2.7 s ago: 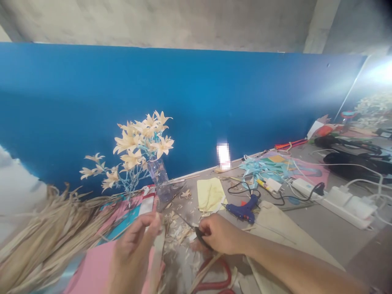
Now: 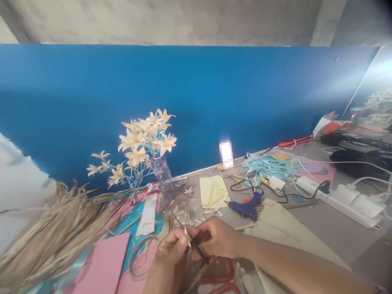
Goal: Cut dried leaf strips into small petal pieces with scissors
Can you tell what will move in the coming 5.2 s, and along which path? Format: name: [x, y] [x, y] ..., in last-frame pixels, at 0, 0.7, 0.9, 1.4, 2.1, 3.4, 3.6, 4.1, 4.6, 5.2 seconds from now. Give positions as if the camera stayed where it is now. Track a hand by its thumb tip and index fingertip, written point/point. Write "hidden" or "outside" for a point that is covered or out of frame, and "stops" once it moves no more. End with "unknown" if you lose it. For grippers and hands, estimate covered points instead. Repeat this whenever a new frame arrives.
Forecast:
black-handled scissors: [191, 240] [194, 228] [195, 230] [198, 225] [203, 217] [189, 248] [189, 248] [191, 250] [204, 220] [204, 214]
small dried leaf piece: [186, 234] [189, 230] [190, 234] [192, 243] [190, 237] [169, 230] [169, 230] [169, 232] [191, 237] [196, 241]
left hand: [188, 235]/[189, 242] [193, 234]/[189, 239] [194, 236]/[191, 242] [191, 244]/[189, 246] [186, 235]/[185, 244] [170, 229]/[167, 235] [169, 228]/[167, 234] [169, 229]/[166, 235] [186, 235]/[183, 239] [196, 245]/[192, 251]
right hand: [192, 259]/[196, 254] [189, 256]/[197, 230] [191, 258]/[198, 235] [191, 254]/[198, 231] [197, 241]/[200, 226] [190, 258]/[198, 269] [190, 261]/[200, 269] [188, 264]/[203, 271] [192, 241]/[195, 231] [195, 232]/[200, 228]

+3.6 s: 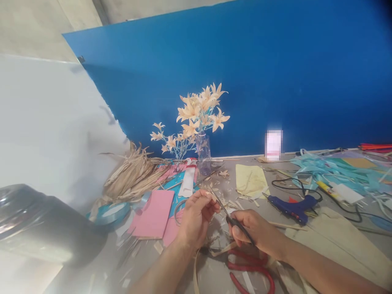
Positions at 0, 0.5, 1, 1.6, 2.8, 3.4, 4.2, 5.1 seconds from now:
black-handled scissors: [230, 219] [230, 221] [247, 200] [248, 195] [235, 210] [250, 199] [250, 199] [264, 184]
small dried leaf piece: [213, 198] [213, 199] [231, 211] [237, 215] [221, 199] [235, 218] [235, 213] [223, 195]
left hand: [213, 195]/[210, 200] [213, 197]/[210, 201] [228, 207]/[224, 210] [236, 218]/[231, 222] [221, 201]/[220, 208] [235, 227]/[230, 226] [236, 217]/[232, 216] [227, 189]/[223, 197]
right hand: [234, 229]/[236, 239] [230, 231]/[239, 242] [233, 214]/[235, 207] [238, 208]/[240, 206] [230, 223]/[236, 229] [240, 216]/[241, 209] [238, 209]/[240, 207] [249, 187]/[252, 191]

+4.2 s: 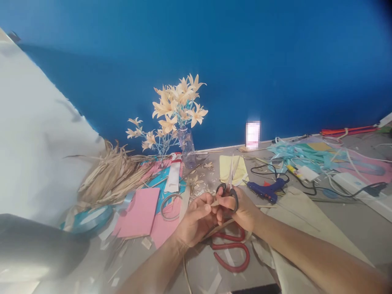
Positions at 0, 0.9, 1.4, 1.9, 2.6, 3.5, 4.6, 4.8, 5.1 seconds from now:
black-handled scissors: [228, 189] [241, 174] [238, 172] [234, 174] [236, 174] [221, 200] [219, 200] [219, 195] [230, 178]
small dried leaf piece: [215, 204] [205, 188] hidden hidden hidden hidden hidden hidden hidden
long thin dried leaf strip: [217, 229] [217, 229] [217, 229] [217, 229] [224, 224] hidden hidden hidden hidden
wide dried leaf strip: [185, 201] [185, 201] [185, 201] [185, 201] [185, 201] [185, 201] [185, 207] [196, 205] [216, 202]
left hand: [215, 208]/[213, 207] [209, 182]/[206, 189] [207, 163]/[205, 168] [192, 168]/[194, 173] [202, 238]/[207, 238] [204, 212]/[206, 215] [180, 205]/[179, 217] unknown
right hand: [217, 200]/[220, 197] [228, 179]/[231, 181] [228, 175]/[231, 180] [225, 180]/[228, 183] [227, 181]/[229, 183] [230, 205]/[224, 201] [228, 208]/[228, 206] [217, 207]/[222, 201] [228, 182]/[222, 189]

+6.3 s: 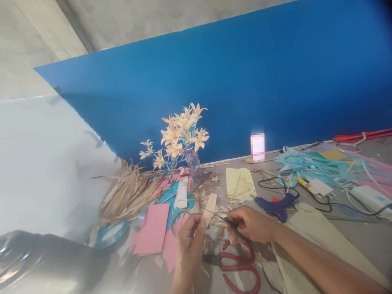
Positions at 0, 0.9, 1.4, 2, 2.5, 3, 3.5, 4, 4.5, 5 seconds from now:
black-handled scissors: [227, 221] [227, 222] [223, 220] [224, 221] [227, 212] [236, 209] [234, 209] [237, 206] stops
wide dried leaf strip: [208, 212] [200, 237] outside stops
small dried leaf piece: hidden [212, 205] [205, 199] [208, 201] [209, 206] [227, 226] [226, 226] [226, 221] stops
left hand: [205, 220]/[207, 223] [210, 203]/[210, 210] [208, 198]/[205, 205] [212, 201]/[207, 207] [211, 205]/[207, 208] [226, 227]/[224, 230] [227, 223]/[223, 227] stops
right hand: [229, 241]/[234, 236] [230, 234]/[244, 231] [220, 235]/[227, 235] [222, 229]/[234, 241] [221, 227]/[226, 226] [228, 229]/[230, 220] [227, 229]/[228, 220] [231, 223]/[229, 215] stops

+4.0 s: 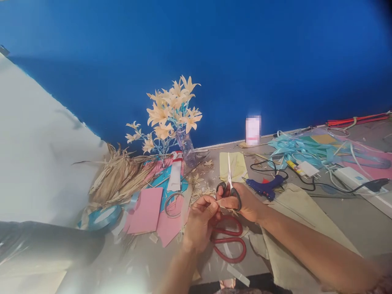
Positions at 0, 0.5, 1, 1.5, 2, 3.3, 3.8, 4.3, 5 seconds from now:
black-handled scissors: [229, 188] [229, 188] [229, 188] [231, 186] [232, 184] [214, 203] [214, 204] [219, 197] [227, 188]
small dried leaf piece: [217, 203] [218, 202] [219, 203] [221, 202] [220, 198] [202, 182] [201, 182] [200, 183] [211, 198]
left hand: [219, 203]/[215, 208] [217, 203]/[214, 206] [219, 204]/[216, 206] [219, 202]/[217, 205] [217, 199]/[217, 202] [204, 185]/[203, 192] [203, 186]/[202, 191] [202, 187]/[202, 195] [209, 200]/[206, 206]
right hand: [223, 204]/[221, 196] [223, 204]/[221, 194] [221, 205]/[222, 196] [222, 201]/[223, 194] [221, 200]/[222, 192] [214, 213]/[219, 223] [213, 213]/[222, 222] unknown

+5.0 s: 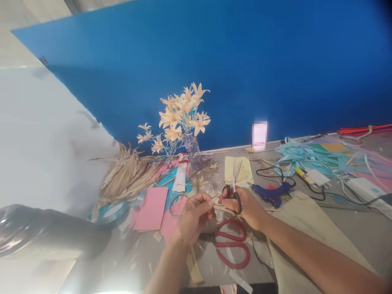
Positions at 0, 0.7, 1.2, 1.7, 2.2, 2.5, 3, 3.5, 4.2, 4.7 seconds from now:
black-handled scissors: [232, 192] [222, 213] [222, 216] [222, 218] [221, 217] [221, 215] [233, 197] [220, 211] stops
small dried leaf piece: [216, 201] [206, 201] [203, 200] [203, 200] [201, 199] [202, 200] [218, 204] [207, 198] stops
left hand: [215, 202]/[212, 208] [206, 202]/[203, 204] [203, 200]/[200, 202] [204, 201]/[199, 201] [203, 201]/[198, 202] [204, 201]/[201, 204] [223, 208]/[219, 210] [210, 204]/[209, 206] [207, 205]/[208, 207] [209, 203]/[208, 206]
right hand: [221, 205]/[224, 202] [225, 217]/[226, 233] [224, 225]/[231, 240] [222, 228]/[232, 239] [221, 228]/[236, 241] [219, 228]/[232, 235] [220, 210]/[224, 205] [219, 222]/[227, 231] [219, 223]/[229, 235] [218, 222]/[229, 236]

